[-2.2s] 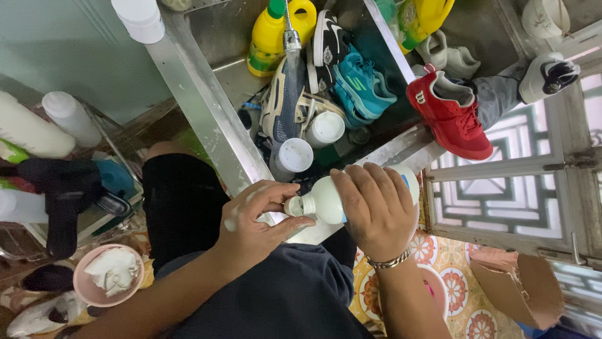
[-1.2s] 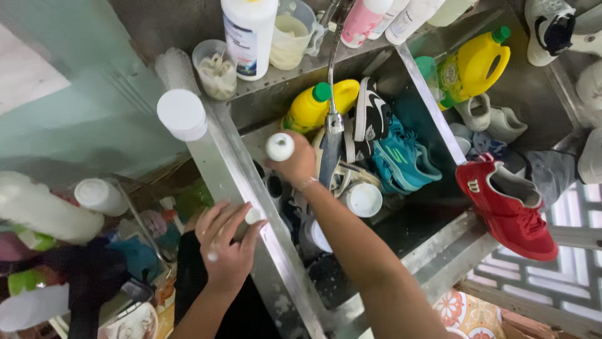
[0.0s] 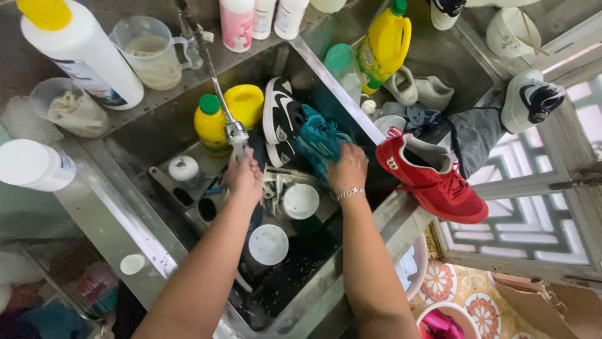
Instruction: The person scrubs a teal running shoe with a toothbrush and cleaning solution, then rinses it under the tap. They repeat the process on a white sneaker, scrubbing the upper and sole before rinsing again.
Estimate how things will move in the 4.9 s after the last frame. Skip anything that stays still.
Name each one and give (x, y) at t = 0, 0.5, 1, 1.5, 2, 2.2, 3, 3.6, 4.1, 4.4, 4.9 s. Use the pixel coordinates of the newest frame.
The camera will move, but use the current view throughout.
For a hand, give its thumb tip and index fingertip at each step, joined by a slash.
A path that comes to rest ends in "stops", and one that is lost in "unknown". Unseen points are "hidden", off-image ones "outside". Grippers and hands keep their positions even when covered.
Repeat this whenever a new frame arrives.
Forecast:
teal running shoe: (322, 146) (325, 160) (288, 222) (228, 245) (242, 254) (236, 257) (249, 289) (219, 315) (223, 316) (229, 317) (229, 328)
purple and blue toothbrush: hidden hidden hidden hidden hidden hidden (300, 221) (147, 281) (155, 278) (211, 269) (253, 290)
cream and navy sneaker: (249, 174) (252, 173) (235, 190) stops
left hand: (249, 149)/(249, 153) (256, 150)/(259, 161) (289, 258)/(270, 212) (222, 327)/(204, 272) (201, 324)/(207, 274) (176, 325)/(212, 280) outside/(233, 327) outside outside outside outside
right hand: (330, 162)/(337, 148) (333, 164)/(342, 164) (324, 234)/(310, 249) (229, 212)/(224, 208) (239, 209)/(237, 205) (239, 195)/(238, 192) (311, 241)/(298, 228) (160, 285)/(151, 277) (161, 283)/(163, 277) (228, 278)/(221, 262) (267, 299)/(261, 283)

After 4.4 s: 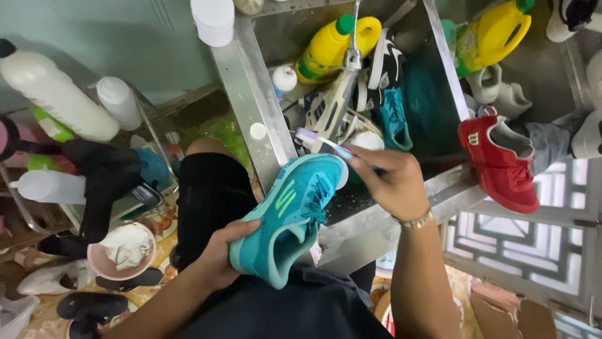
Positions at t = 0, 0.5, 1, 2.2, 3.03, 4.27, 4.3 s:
purple and blue toothbrush: (340, 151) (342, 191) (352, 188) (285, 142) (348, 173) (335, 155) (328, 153)
left hand: (254, 220)/(275, 224) (263, 231)/(280, 228) (263, 234)/(279, 230) (260, 233)/(278, 228) (250, 225)/(273, 232) (259, 233)/(277, 228) (259, 232)/(277, 227)
right hand: (353, 162)/(350, 148) (352, 203)/(351, 189) (355, 196)/(355, 185) (290, 147)/(291, 143) (352, 178)/(352, 167) (345, 162)/(348, 155) (338, 163)/(341, 154)

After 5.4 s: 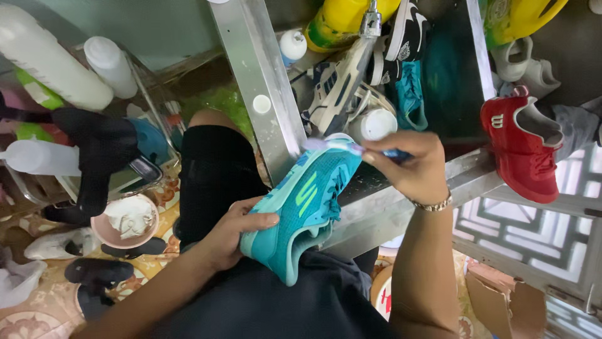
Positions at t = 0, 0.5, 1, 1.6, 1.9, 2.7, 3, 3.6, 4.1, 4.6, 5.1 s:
teal running shoe: (303, 204) (307, 212) (305, 211) (289, 205) (281, 201) (283, 200) (281, 200) (280, 197) (281, 198) (286, 198) (279, 202)
purple and blue toothbrush: (356, 149) (374, 168) (345, 182) (300, 112) (291, 108) (375, 185) (373, 189) (368, 191) (373, 196) (339, 152) (287, 116)
left hand: (273, 219)/(288, 208) (281, 229)/(293, 209) (279, 226)/(291, 209) (252, 206)/(279, 205) (243, 201)/(270, 208) (238, 199)/(264, 206) (236, 201)/(260, 205) (236, 198)/(259, 203) (237, 198)/(260, 201) (243, 195)/(268, 201) (245, 195)/(273, 202)
right hand: (363, 155)/(366, 144) (376, 172)/(381, 167) (361, 184)/(362, 178) (308, 118)/(307, 113) (295, 115)/(298, 111) (379, 192)/(384, 186) (380, 197)/(383, 193) (375, 201)/(380, 200) (382, 210)/(385, 206) (349, 166)/(353, 160) (291, 123)/(296, 121)

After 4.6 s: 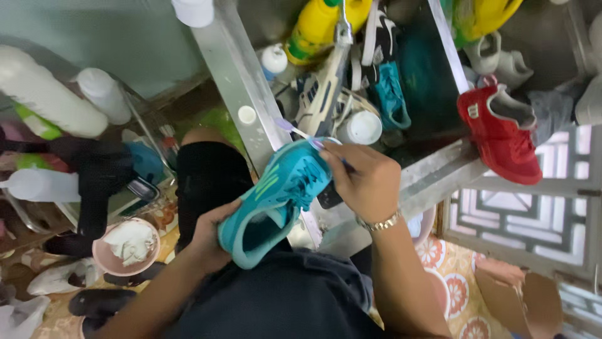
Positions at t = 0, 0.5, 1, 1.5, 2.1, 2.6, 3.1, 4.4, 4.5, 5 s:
purple and blue toothbrush: (316, 143) (263, 115) (324, 165) (329, 184) (359, 208) (343, 218) (340, 217) (334, 175) (340, 196) (338, 197)
left hand: (235, 199)/(261, 203) (237, 198)/(265, 203) (240, 188)/(265, 194) (244, 188)/(266, 195) (241, 189)/(264, 194) (242, 192)/(265, 198) (244, 193)/(266, 199) (247, 192)/(272, 200) (249, 191)/(273, 199) (246, 191)/(270, 195)
right hand: (327, 155)/(331, 149) (267, 122)/(272, 119) (333, 170)/(336, 160) (339, 187)/(342, 179) (369, 212)/(373, 206) (349, 224)/(355, 224) (349, 224)/(352, 220) (345, 183)/(349, 175) (348, 204)/(351, 197) (347, 204)/(350, 202)

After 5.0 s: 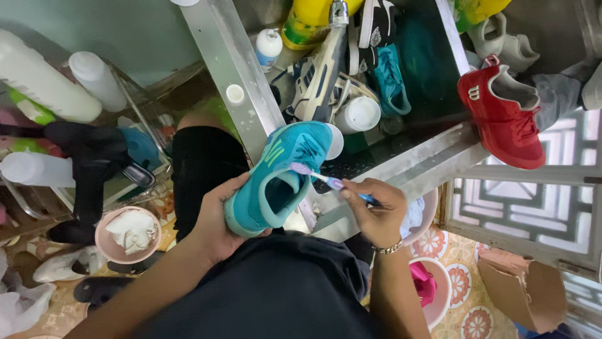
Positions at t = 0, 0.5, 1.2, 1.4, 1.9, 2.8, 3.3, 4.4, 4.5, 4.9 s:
teal running shoe: (278, 177) (280, 179) (287, 181) (294, 180) (325, 186) (321, 176) (294, 186) (296, 178) (297, 177) (312, 186)
purple and blue toothbrush: (334, 184) (346, 202) (330, 226) (368, 213) (391, 252) (409, 195) (261, 92) (346, 137) (368, 176) (387, 229)
left hand: (240, 175)/(265, 181) (242, 177)/(267, 183) (254, 177)/(277, 185) (269, 179)/(289, 180) (316, 182)/(314, 168) (307, 174)/(313, 163) (267, 176)/(291, 184) (265, 172)/(290, 178) (268, 171)/(293, 177) (291, 183)/(307, 180)
right hand: (343, 191)/(346, 188) (355, 210)/(357, 204) (340, 236)/(345, 230) (379, 225)/(384, 221) (397, 259)/(405, 257) (415, 208)/(420, 203) (263, 97)/(271, 97) (360, 145)/(362, 138) (374, 181)/(376, 175) (398, 238)/(402, 229)

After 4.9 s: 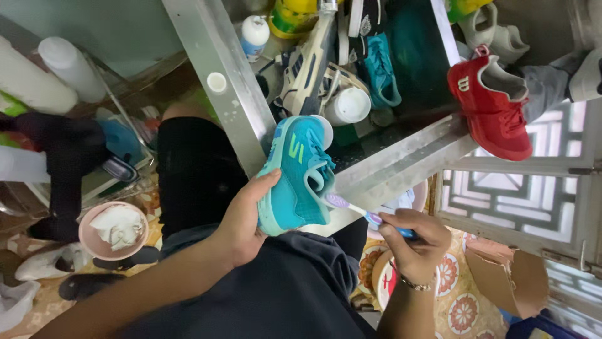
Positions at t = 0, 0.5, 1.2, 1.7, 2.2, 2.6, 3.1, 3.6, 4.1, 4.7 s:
teal running shoe: (295, 175) (300, 173) (288, 173) (285, 171) (258, 177) (261, 182) (265, 172) (270, 169) (268, 173) (279, 172)
purple and blue toothbrush: (373, 218) (373, 219) (344, 216) (365, 196) (249, 85) (235, 75) (285, 91) (334, 201) (329, 191) (316, 199)
left hand: (273, 172)/(290, 169) (281, 171)/(294, 165) (255, 171)/(283, 176) (246, 171)/(272, 179) (225, 169)/(256, 173) (225, 175)/(251, 179) (226, 170)/(254, 177) (232, 166)/(266, 174) (228, 169)/(267, 178) (237, 174)/(284, 180)
right hand: (383, 226)/(388, 217) (384, 232)/(392, 223) (352, 225)/(357, 219) (370, 204)/(375, 201) (257, 95)/(261, 89) (236, 78)/(252, 84) (300, 104)/(304, 95) (344, 209)/(348, 202) (338, 202)/(342, 198) (320, 211)/(323, 206)

